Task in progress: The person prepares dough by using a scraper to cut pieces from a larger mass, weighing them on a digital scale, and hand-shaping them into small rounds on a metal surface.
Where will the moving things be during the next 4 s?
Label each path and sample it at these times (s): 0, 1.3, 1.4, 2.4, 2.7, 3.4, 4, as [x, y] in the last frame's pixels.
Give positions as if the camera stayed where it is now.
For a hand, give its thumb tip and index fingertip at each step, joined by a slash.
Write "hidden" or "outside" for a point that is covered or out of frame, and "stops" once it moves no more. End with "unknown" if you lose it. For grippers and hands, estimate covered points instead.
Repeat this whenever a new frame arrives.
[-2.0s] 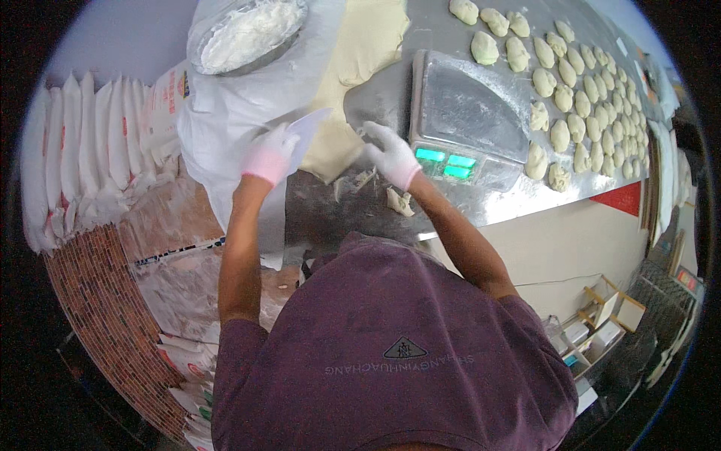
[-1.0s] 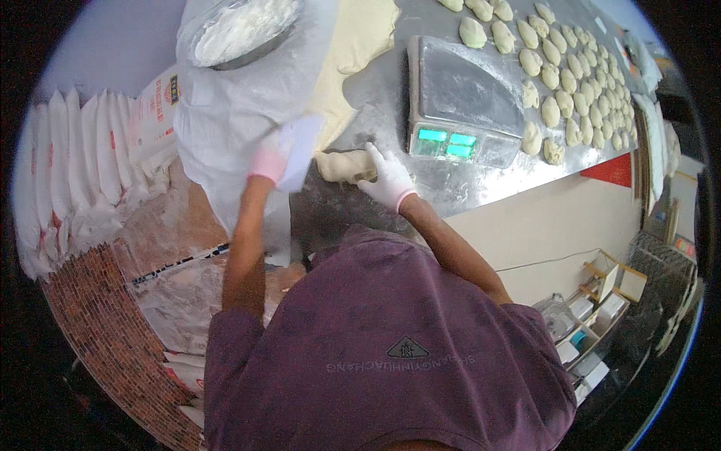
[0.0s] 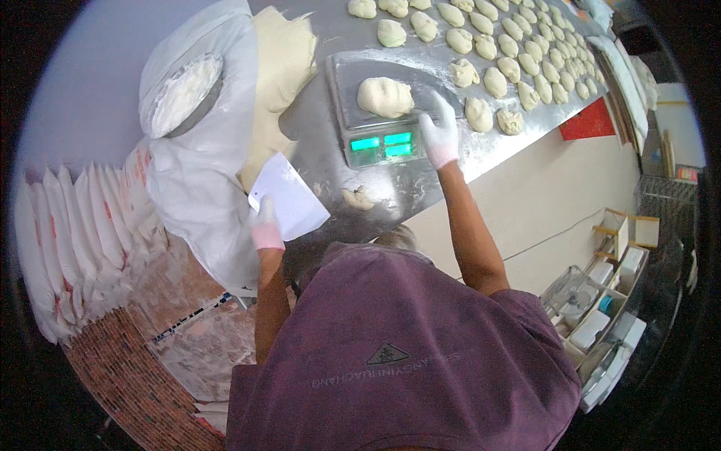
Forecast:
white plastic dough scraper: [290, 198] [375, 162] [371, 172] [362, 145] [364, 112] [295, 193] [326, 167]
left hand: [252, 193]/[255, 190] [355, 136]/[351, 134] [352, 157]/[349, 153] [337, 129]/[334, 120] [343, 90]/[338, 88] [263, 188]/[262, 183] [297, 161]/[296, 153]
right hand: [406, 119]/[414, 98] [382, 155]/[380, 148] [379, 160]/[376, 156] [408, 155]/[414, 138] [412, 126]/[419, 111] [350, 205]/[341, 186] [391, 180]/[396, 160]

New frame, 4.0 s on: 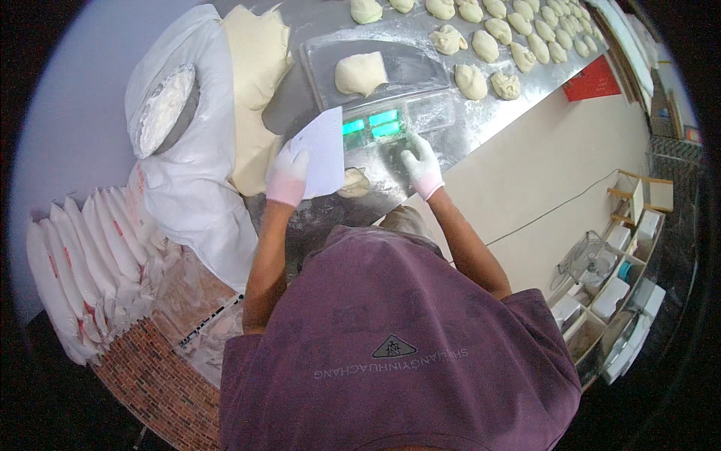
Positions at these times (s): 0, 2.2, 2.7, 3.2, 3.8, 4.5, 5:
white plastic dough scraper: [317, 153] [295, 151] [397, 98] [281, 133] [282, 191] [275, 207] [249, 185]
pale dough portion: [360, 73] [360, 73] [425, 76] [402, 9] outside stops
left hand: [286, 152]/[285, 144] [258, 149]/[258, 143] [371, 86]/[370, 83] [244, 141]/[244, 135] [253, 211]/[252, 204] [242, 217]/[242, 209] [223, 192]/[223, 185]
right hand: [388, 157]/[392, 137] [435, 105]/[441, 90] [418, 96]/[433, 75] [408, 12]/[400, 2] [193, 79]/[184, 53] [234, 76]/[237, 58] [384, 99]/[389, 79]

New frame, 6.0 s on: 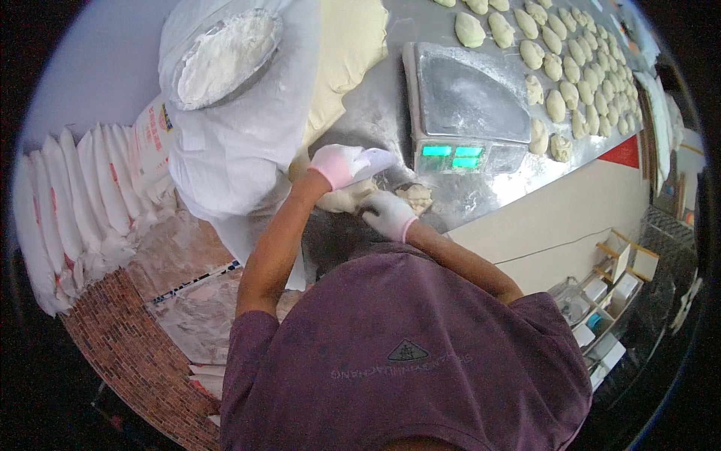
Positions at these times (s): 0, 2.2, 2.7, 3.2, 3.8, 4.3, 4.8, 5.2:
white plastic dough scraper: [367, 165] [376, 198] [383, 194] [386, 180] [346, 173] [361, 193] [376, 155] [457, 137]
pale dough portion: [342, 198] [476, 116] [476, 116] [476, 116] [476, 116] [476, 116] [476, 116] [500, 109]
left hand: [343, 154]/[337, 149] [358, 191]/[350, 183] [368, 190]/[358, 186] [361, 184]/[358, 174] [314, 170]/[312, 165] [330, 184]/[328, 174] [343, 145]/[338, 137] [430, 112]/[428, 110]
right hand: [353, 207]/[352, 201] [403, 188]/[402, 172] [397, 197]/[396, 176] [426, 163]/[421, 155] [459, 128]/[471, 108] [399, 192]/[394, 175] [435, 152]/[447, 130] [458, 107]/[472, 91]

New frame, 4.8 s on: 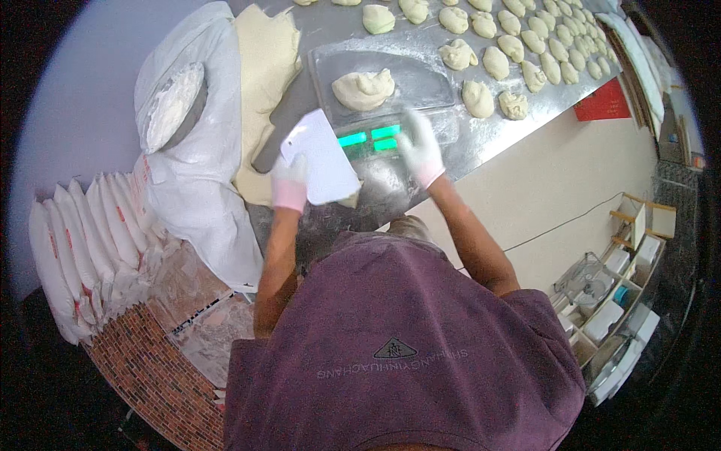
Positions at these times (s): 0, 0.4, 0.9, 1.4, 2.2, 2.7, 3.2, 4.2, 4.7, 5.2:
white plastic dough scraper: [320, 158] [401, 122] [261, 172] [241, 191] [256, 157] [244, 160] [264, 159] [281, 179] [299, 202] [329, 210]
pale dough portion: [363, 89] [416, 76] [345, 9] [328, 19] stops
pale dough portion: hidden hidden hidden [254, 185] [254, 185] [254, 185] [254, 185] [369, 79] stops
small ragged dough scrap: [349, 198] [349, 198] [349, 198] [349, 198] [326, 179] [355, 186] [355, 186] [355, 186] [347, 194] [361, 202]
left hand: [285, 155]/[283, 149] [366, 105]/[367, 103] [226, 176]/[226, 171] [222, 201]/[219, 199] [237, 160]/[236, 158] [217, 169]/[215, 164] [246, 157]/[246, 159] [238, 183]/[243, 177] [262, 206]/[265, 201] [303, 208]/[300, 202]
right hand: [380, 141]/[388, 117] [392, 92]/[407, 73] [349, 17]/[356, 4] [310, 151]/[304, 137] [323, 189]/[321, 177] [263, 247]/[244, 229] [285, 242]/[274, 229] [383, 88]/[380, 62] [341, 192]/[334, 177] [365, 194]/[359, 183]

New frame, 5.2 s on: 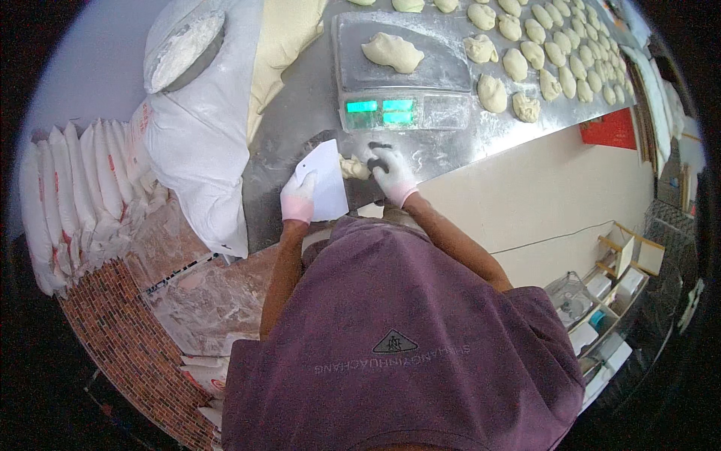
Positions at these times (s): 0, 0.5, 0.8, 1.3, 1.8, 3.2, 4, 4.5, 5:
white plastic dough scraper: [322, 180] [344, 181] [347, 126] [387, 72] [373, 138] [440, 113] [338, 125] [276, 132] [363, 185]
digital scale with green display: [402, 70] [402, 70] [402, 70] [402, 70] [402, 70] [402, 70] [400, 77] [376, 76] [376, 76]
pale dough portion: [392, 52] [392, 52] [392, 52] [392, 52] [392, 52] [498, 123] [489, 134] stops
small ragged dough scrap: [353, 168] [353, 168] [353, 168] [353, 168] [353, 168] [353, 168] [353, 168] [353, 168] [391, 176]
left hand: [296, 173]/[294, 168] [324, 173]/[319, 168] [328, 122]/[318, 118] [365, 74]/[359, 70] [353, 114]/[356, 108] [428, 102]/[429, 93] [297, 111]/[308, 108] [242, 123]/[249, 118] [339, 174]/[339, 169]
right hand: [361, 171]/[357, 159] [367, 177]/[365, 170] [393, 155]/[388, 148] [398, 148]/[393, 141] [385, 131]/[379, 133] [482, 124]/[484, 111] [438, 93]/[446, 85] [428, 132]/[432, 128] [368, 175]/[375, 164]

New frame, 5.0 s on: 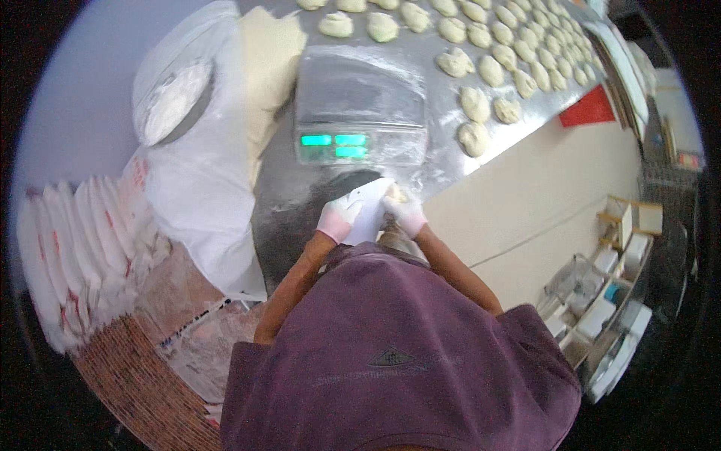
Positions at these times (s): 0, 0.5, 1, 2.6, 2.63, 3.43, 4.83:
white plastic dough scraper: [365, 209] [296, 154] [324, 140] [267, 118] [272, 130] [255, 187] [269, 176]
digital scale with green display: [362, 104] [362, 104] [385, 94] [378, 100] stops
small ragged dough scrap: [393, 195] [395, 116] [433, 102] [324, 144] [319, 132] hidden hidden
pale dough portion: hidden hidden hidden [305, 128] [304, 130] [408, 62] [369, 126]
left hand: [340, 201]/[339, 196] [259, 159]/[265, 154] [293, 138]/[296, 135] [247, 119]/[242, 123] [255, 124]/[250, 128] [214, 189]/[218, 182] [230, 168]/[237, 166]
right hand: [367, 198]/[372, 186] [386, 126]/[381, 112] [424, 110]/[420, 102] [314, 161]/[321, 140] [311, 157]/[319, 133] [391, 79]/[391, 55] [441, 168]/[440, 158]

